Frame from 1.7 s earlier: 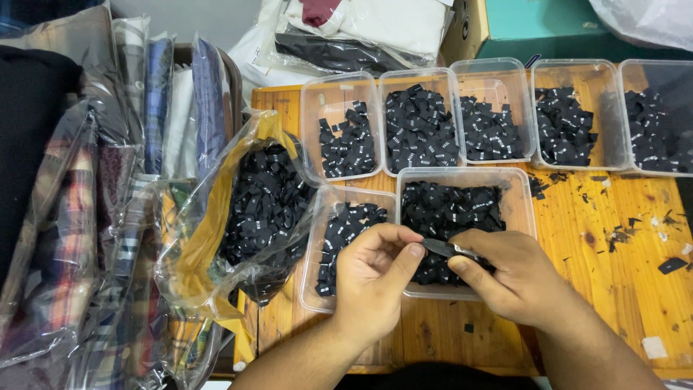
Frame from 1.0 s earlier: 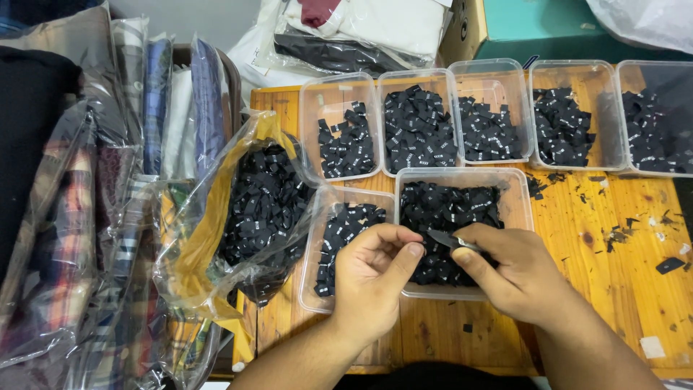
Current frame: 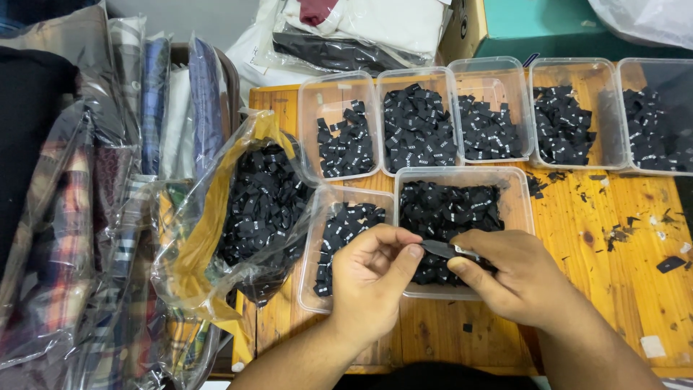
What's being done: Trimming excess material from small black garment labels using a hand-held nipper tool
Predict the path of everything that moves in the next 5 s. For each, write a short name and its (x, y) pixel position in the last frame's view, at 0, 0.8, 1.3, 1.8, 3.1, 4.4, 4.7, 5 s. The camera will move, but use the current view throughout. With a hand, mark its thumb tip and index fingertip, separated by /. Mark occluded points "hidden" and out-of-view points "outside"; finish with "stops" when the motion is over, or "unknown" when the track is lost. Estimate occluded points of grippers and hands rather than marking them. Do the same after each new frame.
black metal thread nipper: (455, 251) (455, 253) (456, 253) (455, 253) (501, 228) (505, 220) (510, 224) (468, 241)
small black garment label: (421, 244) (419, 246) (419, 245) (421, 246) (396, 234) (409, 232) (417, 236) hidden
left hand: (416, 249)/(418, 242) (415, 249)/(415, 244) (415, 248)/(415, 243) (417, 249)/(417, 244) (394, 236)/(386, 215) (407, 239)/(415, 221) (415, 237)/(419, 229) (440, 274)/(460, 256)
right hand: (453, 263)/(456, 264) (454, 263)/(455, 266) (455, 263)/(458, 267) (451, 263)/(456, 265) (496, 237)/(480, 240) (513, 237)/(489, 235) (507, 236)/(490, 234) (446, 264)/(448, 247)

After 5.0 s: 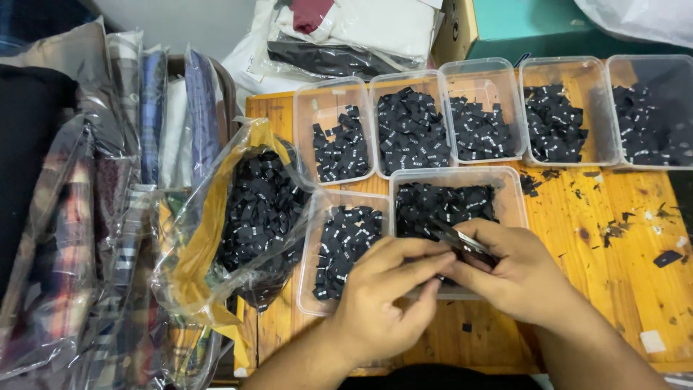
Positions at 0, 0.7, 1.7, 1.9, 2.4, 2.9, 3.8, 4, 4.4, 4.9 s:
black metal thread nipper: (463, 242) (446, 129) (560, 197) (561, 203) (540, 246) (548, 229) (509, 242) (512, 242) (497, 244) (490, 247)
small black garment label: hidden hidden hidden hidden (484, 252) (493, 246) (474, 233) (469, 232) (460, 229) (455, 232)
left hand: (434, 275)/(453, 257) (375, 243)/(382, 231) (433, 248)/(425, 240) (444, 248)/(440, 251) (485, 256)/(486, 258) (485, 250)/(491, 247) (469, 244)/(465, 234) (460, 239)/(461, 229) (454, 236)/(454, 228) (452, 239)/(453, 233)
right hand: (442, 265)/(445, 248) (454, 142)/(445, 126) (542, 194)/(542, 196) (546, 201)/(538, 200) (513, 249)/(502, 243) (510, 248)/(512, 248) (520, 251)/(500, 238) (512, 255)/(494, 231) (497, 253)/(487, 237) (491, 256)/(481, 240)

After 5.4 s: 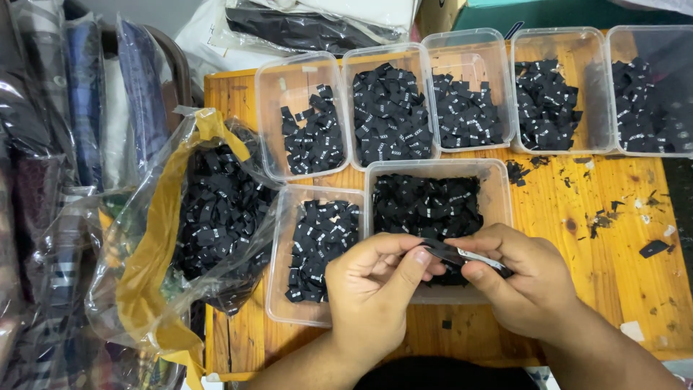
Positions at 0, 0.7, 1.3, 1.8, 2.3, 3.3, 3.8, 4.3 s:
black metal thread nipper: (465, 257) (466, 261) (473, 258) (493, 226) (488, 231) (486, 269) (609, 158) (578, 154)
small black garment label: (427, 245) (427, 248) (425, 246) (427, 256) (427, 255) (468, 265) hidden hidden
left hand: (423, 253)/(426, 246) (426, 257)/(427, 251) (422, 255)/(426, 245) (410, 257)/(440, 239) (417, 253)/(438, 231) (451, 271)/(470, 247) (437, 254)/(439, 236) (433, 251)/(437, 240)
right hand: (464, 268)/(455, 246) (464, 273)/(456, 249) (475, 267)/(470, 251) (513, 245)/(501, 229) (511, 248)/(492, 235) (461, 275)/(463, 262) (582, 151)/(587, 153) (559, 142)/(568, 133)

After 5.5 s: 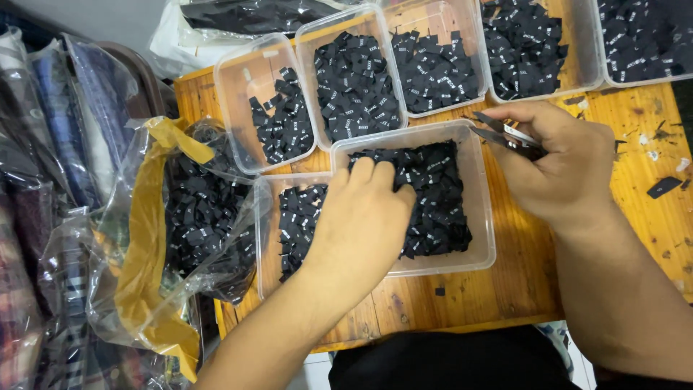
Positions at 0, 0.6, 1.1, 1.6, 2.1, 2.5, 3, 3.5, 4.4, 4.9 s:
black metal thread nipper: (508, 136) (501, 140) (496, 141) (492, 142) (493, 144) (491, 145) (489, 147) (493, 148) (490, 151) (488, 158)
left hand: (390, 206)/(393, 211) (363, 205)/(385, 194) (370, 210)/(383, 206) (402, 229)/(410, 236) (407, 204)/(427, 188) (393, 228)/(429, 217) (405, 232)/(397, 227) (381, 223)/(396, 227) (398, 210)/(404, 198) (391, 204)/(391, 202)
right hand: (493, 129)/(491, 113) (484, 133)/(485, 119) (476, 135)/(480, 121) (474, 138)/(476, 123) (469, 139)/(477, 125) (469, 140)/(475, 126) (466, 144)/(475, 126) (473, 145)/(473, 126) (470, 150)/(473, 127) (469, 164)/(471, 139)

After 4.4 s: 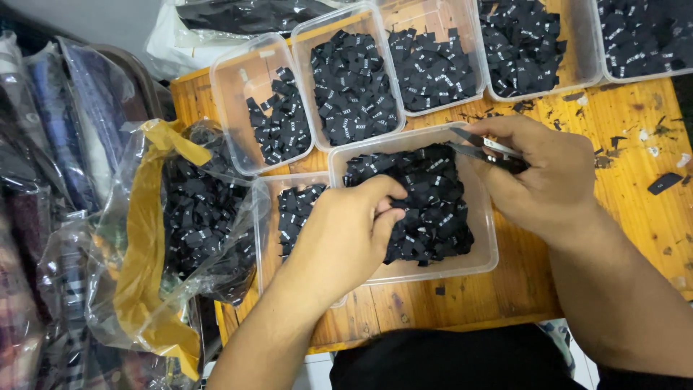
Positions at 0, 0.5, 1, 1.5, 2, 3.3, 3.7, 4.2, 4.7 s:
black metal thread nipper: (488, 151) (487, 158) (466, 198) (457, 228) (468, 215) (416, 216) (415, 219) (416, 224) (413, 226)
small black garment label: (398, 204) (390, 202) (378, 212) (402, 227) (381, 229) (372, 209) (373, 211) stops
left hand: (396, 211)/(403, 198) (389, 206)/(389, 203) (391, 218)/(377, 205) (411, 240)/(395, 219) (394, 232)/(387, 226) (369, 217)/(373, 212) (370, 221)/(374, 213) stops
right hand: (469, 150)/(471, 127) (467, 164)/(469, 139) (446, 216)/(444, 181) (432, 239)/(433, 229) (450, 229)/(443, 205) (438, 227)/(423, 235) (431, 236)/(418, 225) (423, 239)/(410, 221) (421, 240)/(411, 228)

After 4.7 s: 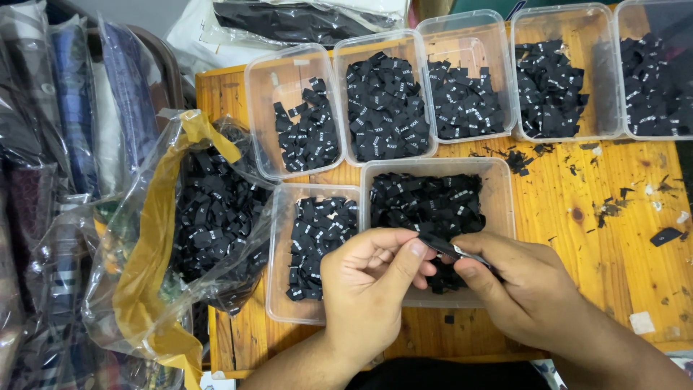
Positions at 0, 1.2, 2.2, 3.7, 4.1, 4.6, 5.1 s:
black metal thread nipper: (454, 251) (462, 259) (567, 256) (528, 252) (521, 242) (424, 117) (427, 196)
small black garment label: (420, 236) (424, 244) (579, 246) (509, 264) hidden hidden hidden
left hand: (419, 245)/(421, 240) (423, 256)/(426, 254) (573, 251)/(577, 260) (476, 283)/(510, 245) (441, 260)/(455, 226) (354, 253)/(351, 239) (357, 256)/(349, 246)
right hand: (464, 267)/(448, 253) (461, 271)/(447, 258) (574, 272)/(558, 259) (503, 266)/(496, 254) (492, 254)/(497, 260) (420, 132)/(430, 108) (458, 209)/(453, 207)

